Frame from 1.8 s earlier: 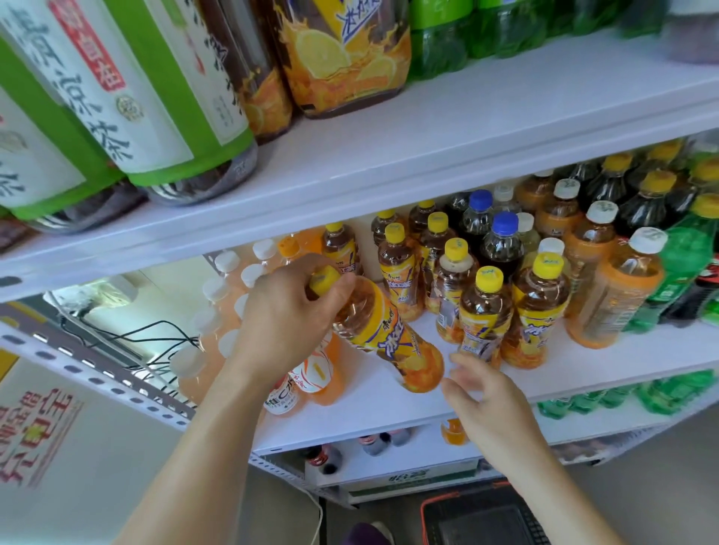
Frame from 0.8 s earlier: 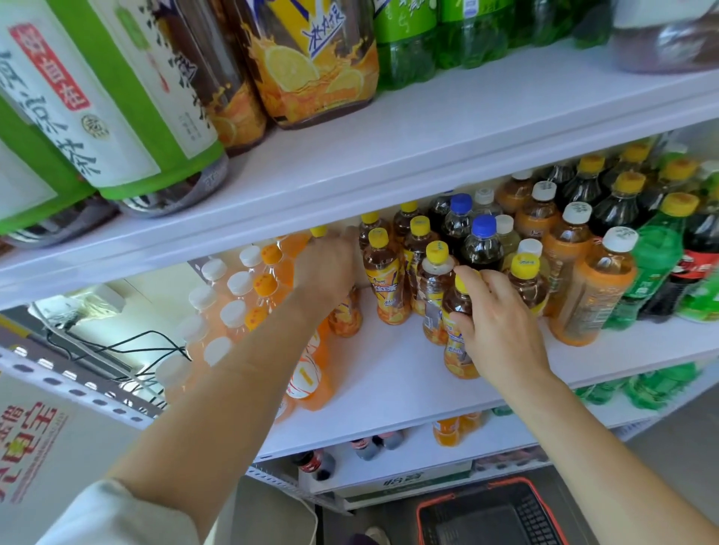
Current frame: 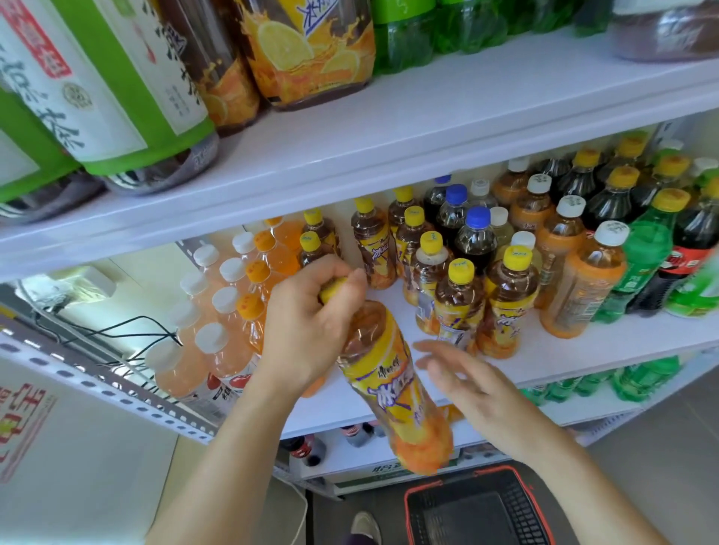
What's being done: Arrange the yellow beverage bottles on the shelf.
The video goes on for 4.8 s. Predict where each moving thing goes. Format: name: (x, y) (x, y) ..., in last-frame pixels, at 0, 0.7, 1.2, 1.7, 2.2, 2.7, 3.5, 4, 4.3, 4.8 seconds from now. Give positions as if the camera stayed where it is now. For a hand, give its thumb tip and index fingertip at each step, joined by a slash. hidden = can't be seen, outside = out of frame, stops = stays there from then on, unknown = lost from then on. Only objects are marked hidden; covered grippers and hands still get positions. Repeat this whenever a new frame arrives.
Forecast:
yellow-capped iced tea bottle: (388, 376) (431, 409) (433, 402) (432, 386) (443, 371) (424, 378) (393, 393) (375, 396) (388, 403) (382, 405)
left hand: (358, 273)/(357, 288) (376, 280)/(386, 283) (432, 343)/(416, 312) (418, 311)/(417, 294) (416, 319)/(409, 302) (414, 326)/(407, 320) (354, 312)/(360, 303) (331, 311)/(344, 301) (304, 291)/(336, 292) (316, 297)/(312, 319)
right hand: (425, 364)/(399, 351) (464, 410)/(430, 403) (463, 435)/(438, 391) (473, 424)/(433, 392) (441, 437)/(466, 382) (434, 436)/(468, 375) (411, 485)/(435, 395) (462, 439)/(411, 430) (447, 475)/(441, 394) (426, 482)/(440, 395)

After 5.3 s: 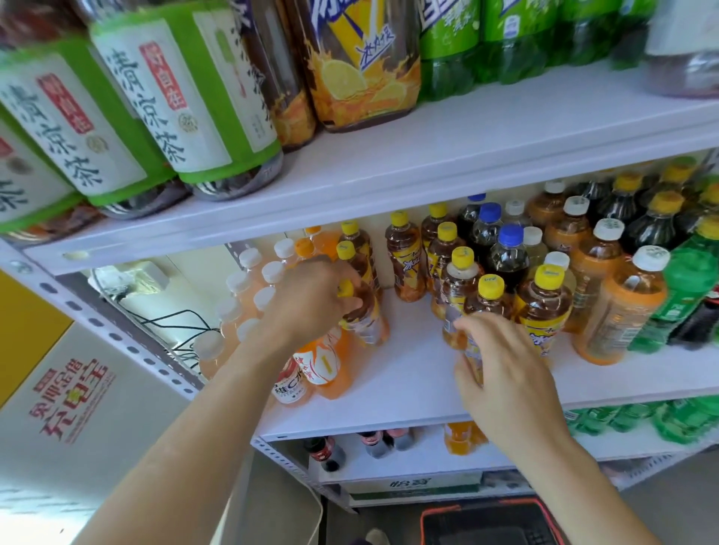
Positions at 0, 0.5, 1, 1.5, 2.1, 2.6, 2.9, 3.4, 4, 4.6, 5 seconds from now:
yellow-capped iced tea bottle: (363, 315) (362, 322) (352, 300) stops
yellow-capped iced tea bottle: (406, 256) (406, 256) (407, 267) (409, 320) (429, 413) (421, 372) (430, 379) (411, 368) (407, 376) (409, 381) (395, 380)
left hand: (361, 297)/(359, 278) (349, 281)/(342, 265) (401, 253)/(406, 217) (404, 267)/(395, 263) (376, 277)/(390, 289) (354, 255)/(370, 276) (357, 283)/(373, 268) (362, 279)/(356, 269) (363, 301)/(338, 269) (353, 312)/(338, 267) (367, 312)/(337, 267)
right hand: (463, 362)/(461, 327) (471, 319)/(477, 269) (470, 314)/(480, 267) (421, 377)/(436, 322) (448, 451)/(420, 400) (487, 469)/(464, 377) (528, 381)/(441, 406) (471, 438)/(467, 368) (507, 403)/(435, 389) (508, 399)/(433, 453) (453, 467)/(460, 392)

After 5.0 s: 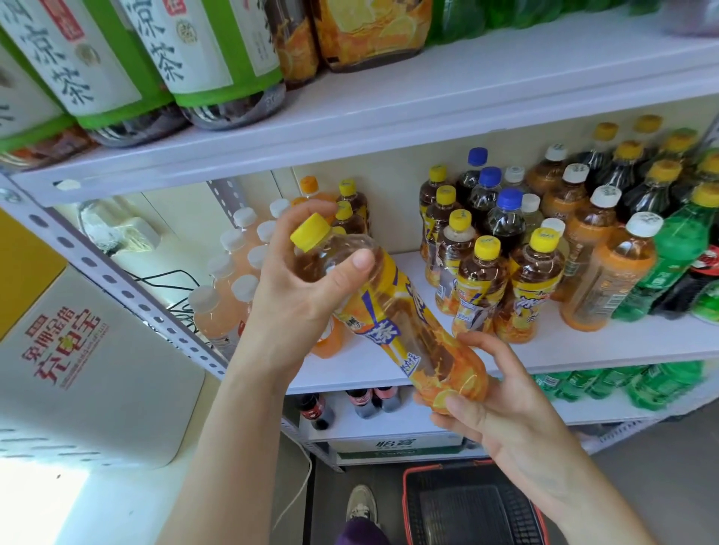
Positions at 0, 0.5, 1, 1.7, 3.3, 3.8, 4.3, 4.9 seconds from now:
yellow-capped iced tea bottle: (393, 319) (377, 341) (339, 314) (352, 311) (344, 273) stops
yellow-capped iced tea bottle: (480, 289) (480, 289) (480, 289) (475, 292) (473, 321) (452, 325) (460, 323) (447, 322)
left hand: (368, 251)/(338, 211) (328, 267)/(317, 279) (343, 289)/(332, 273) (345, 268)/(328, 248) (448, 252)/(460, 258) (431, 254)/(434, 252) (432, 243)/(425, 241) (412, 248)/(417, 243)
right hand: (444, 405)/(453, 341) (411, 421)/(422, 350) (409, 370)/(409, 335) (476, 260)/(488, 213) unknown

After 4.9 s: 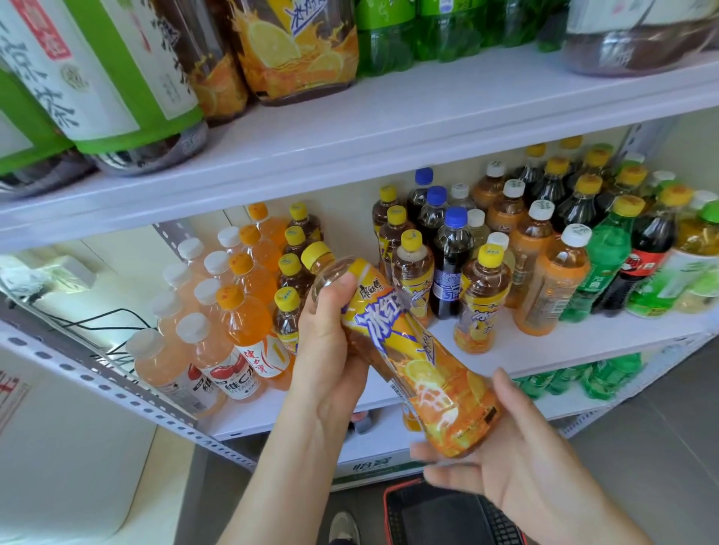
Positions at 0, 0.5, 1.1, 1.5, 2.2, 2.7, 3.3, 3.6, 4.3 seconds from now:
yellow-capped iced tea bottle: (402, 351) (404, 353) (407, 354) (417, 350) (402, 349) (379, 306) (347, 252) (351, 256) (345, 243)
yellow-capped iced tea bottle with whitish neck: (413, 275) (413, 275) (413, 275) (413, 275) (413, 275) (413, 275) (405, 270) (406, 275) (420, 323)
left hand: (359, 280)/(368, 270) (361, 269)/(379, 269) (362, 264)/(366, 280) (380, 290)/(358, 270) (361, 263)/(373, 278) (374, 254)/(356, 258) (336, 222)/(331, 221) (336, 232)/(345, 217) (449, 335)/(434, 295)
right hand: (488, 388)/(418, 385) (510, 411)/(416, 399) (445, 441)/(449, 381) (443, 412)/(470, 336) (451, 400)/(440, 373) (422, 369)/(422, 333) (402, 278)/(406, 233) (401, 261)/(409, 224) (453, 259)/(446, 223)

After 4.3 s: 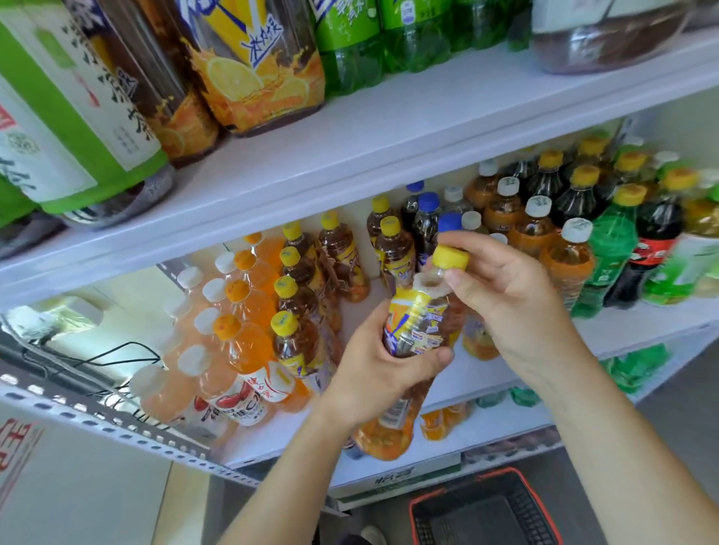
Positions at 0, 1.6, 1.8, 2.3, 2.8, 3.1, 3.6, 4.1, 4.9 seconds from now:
yellow-capped iced tea bottle with whitish neck: (410, 351) (498, 387) (507, 390) (528, 379) (644, 509) outside outside (483, 539) (483, 539)
left hand: (448, 353)/(431, 310) (440, 313)/(447, 285) (481, 312)/(481, 286) (482, 286)/(483, 297) (584, 402)/(569, 416) outside outside outside/(454, 537) (475, 410)/(485, 410)
right hand: (444, 274)/(434, 237) (534, 444)/(513, 424) (557, 466)/(492, 433) (610, 445)/(598, 383) outside outside outside outside (588, 461)/(584, 445)

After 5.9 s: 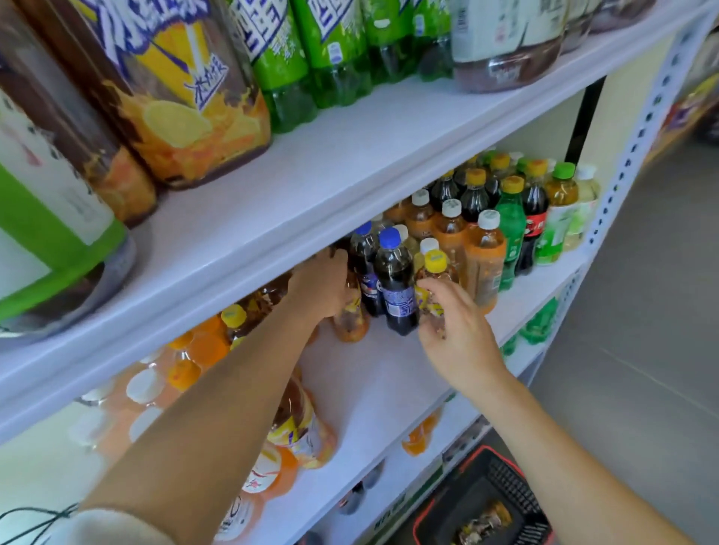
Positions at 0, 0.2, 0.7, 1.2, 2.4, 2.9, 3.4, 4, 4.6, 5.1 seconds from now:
yellow-capped iced tea bottle: (349, 301) (352, 319) (429, 367) (480, 347) (460, 361) (439, 388) (441, 380) (413, 369) (385, 364) (367, 359)
left hand: (354, 287)/(340, 260) (369, 292)/(350, 286) (361, 257)/(373, 280) (404, 285)/(416, 289) (419, 310)/(432, 305) (410, 335)/(449, 320) (417, 307)/(385, 300) (357, 309)/(338, 301) (302, 296)/(321, 306) (336, 313)/(327, 310)
right hand: (425, 319)/(419, 281) (401, 346)/(399, 304) (508, 398)/(453, 378) (595, 399)/(530, 343) (586, 411)/(520, 390) (549, 390)/(498, 416) (530, 446)/(490, 385) (464, 444)/(473, 343) (457, 404)/(438, 366) (423, 408)/(415, 369)

